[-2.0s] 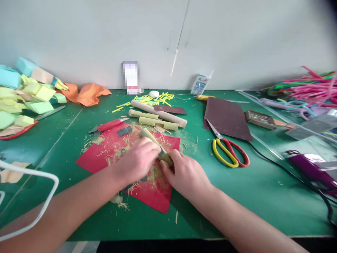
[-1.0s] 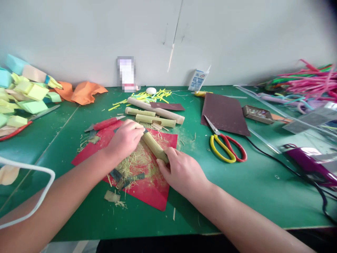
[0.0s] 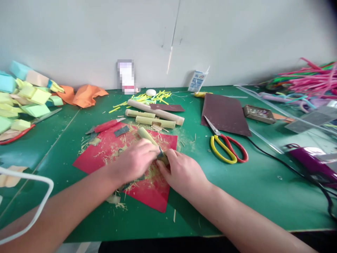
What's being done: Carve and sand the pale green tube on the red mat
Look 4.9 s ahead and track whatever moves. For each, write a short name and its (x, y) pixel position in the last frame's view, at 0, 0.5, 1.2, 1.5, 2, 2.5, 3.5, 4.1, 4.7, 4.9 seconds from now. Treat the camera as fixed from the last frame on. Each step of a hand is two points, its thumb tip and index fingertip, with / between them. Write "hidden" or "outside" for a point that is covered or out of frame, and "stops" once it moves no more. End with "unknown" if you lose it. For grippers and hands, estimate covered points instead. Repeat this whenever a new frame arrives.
small grey scraper blade: (160, 151) (157, 149) (156, 145) (150, 143) (150, 140) (144, 132) (152, 143) (148, 138) (143, 133) (160, 154)
left hand: (150, 147)/(156, 146) (149, 143)/(154, 142) (149, 141)/(153, 142) (145, 138)/(150, 138) (148, 143)/(154, 142) (149, 141)/(154, 141) (149, 141)/(154, 141) (148, 142)/(152, 141) (148, 142)/(151, 143) (151, 147)/(156, 148)

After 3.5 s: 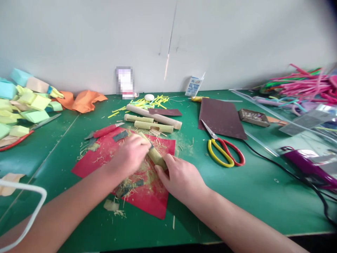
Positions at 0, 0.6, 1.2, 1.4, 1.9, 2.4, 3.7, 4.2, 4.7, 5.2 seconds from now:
small grey scraper blade: (151, 148) (146, 143) (141, 138) (159, 159) (151, 151) (146, 144) (139, 136) (143, 141) (150, 148) (160, 163)
left hand: (147, 146)/(153, 146) (147, 147)/(151, 146) (146, 147)/(150, 148) (150, 152)/(155, 153) (147, 149)/(151, 149) (145, 149)/(150, 148) (141, 141)/(144, 141) (143, 146)/(148, 143) (146, 151)/(152, 149) (148, 155)/(154, 152)

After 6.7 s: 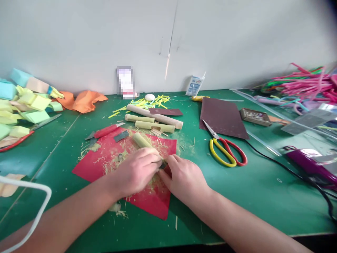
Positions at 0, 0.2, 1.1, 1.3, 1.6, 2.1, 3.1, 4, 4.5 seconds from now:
small grey scraper blade: (163, 164) (146, 145) (159, 162) (138, 135) (139, 136) (149, 146) (137, 134) (139, 136) (156, 159)
left hand: (150, 156)/(156, 154) (142, 145)/(147, 144) (149, 156)/(156, 155) (143, 145)/(147, 144) (145, 145)/(150, 145) (145, 148)/(152, 148) (142, 142)/(146, 142) (143, 144)/(147, 144) (147, 152)/(154, 151)

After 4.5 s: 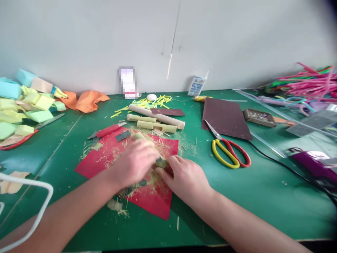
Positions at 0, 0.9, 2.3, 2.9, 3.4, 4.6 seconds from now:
pale green bamboo tube: (152, 150) (152, 150) (148, 152) (150, 155) (149, 131) (143, 134)
small grey scraper blade: (158, 160) (151, 146) (119, 136) (116, 134) stops
left hand: (149, 153)/(156, 152) (147, 150)/(153, 148) (128, 130)/(133, 130) (124, 128)/(130, 127) (121, 127)/(126, 127) (124, 128)/(128, 127)
right hand: (161, 167)/(170, 169) (162, 167)/(170, 169) (150, 145)/(160, 143) (132, 135)/(139, 136) (146, 108)/(149, 110) (144, 131)/(144, 122)

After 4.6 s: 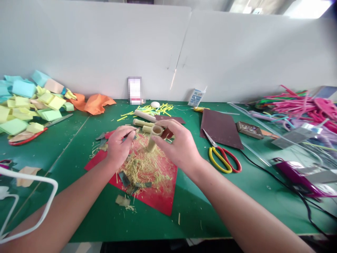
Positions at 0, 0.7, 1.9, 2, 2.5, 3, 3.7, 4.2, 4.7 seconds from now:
pale green bamboo tube: (154, 138) (155, 137) (159, 157) (159, 157) (158, 157) (157, 157) (156, 156) (157, 156) (158, 159)
small grey scraper blade: (126, 136) (127, 135) (150, 146) (151, 148) (159, 157) (154, 152) (135, 144) (141, 146) (155, 159)
left hand: (134, 132)/(137, 131) (134, 132)/(138, 131) (148, 146)/(152, 145) (149, 147)/(153, 147) (151, 153)/(154, 154) (152, 153)/(155, 154) (140, 134)/(141, 139) (147, 144)/(151, 143) (152, 151)/(154, 152)
right hand: (155, 136)/(155, 128) (158, 134)/(157, 127) (168, 168)/(175, 169) (168, 168)/(175, 170) (164, 170)/(169, 168) stops

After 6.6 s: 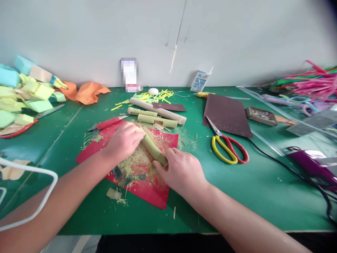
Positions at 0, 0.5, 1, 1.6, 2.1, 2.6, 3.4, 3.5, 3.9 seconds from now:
small grey scraper blade: (142, 138) (154, 156) (160, 160) (157, 156) (149, 151) (139, 137) (139, 136) (142, 139) (138, 135)
left hand: (147, 144)/(151, 145) (152, 151)/(156, 152) (151, 151)/(155, 151) (150, 148)/(154, 149) (146, 144)/(151, 145) (143, 136)/(145, 138) (141, 136)/(146, 134) (143, 139)/(147, 137) (142, 137)/(146, 138)
right hand: (159, 162)/(167, 164) (160, 162)/(168, 163) (160, 162)/(168, 163) (160, 162)/(168, 163) (160, 163)/(168, 164) (160, 162)/(168, 162) (164, 157)/(168, 155) stops

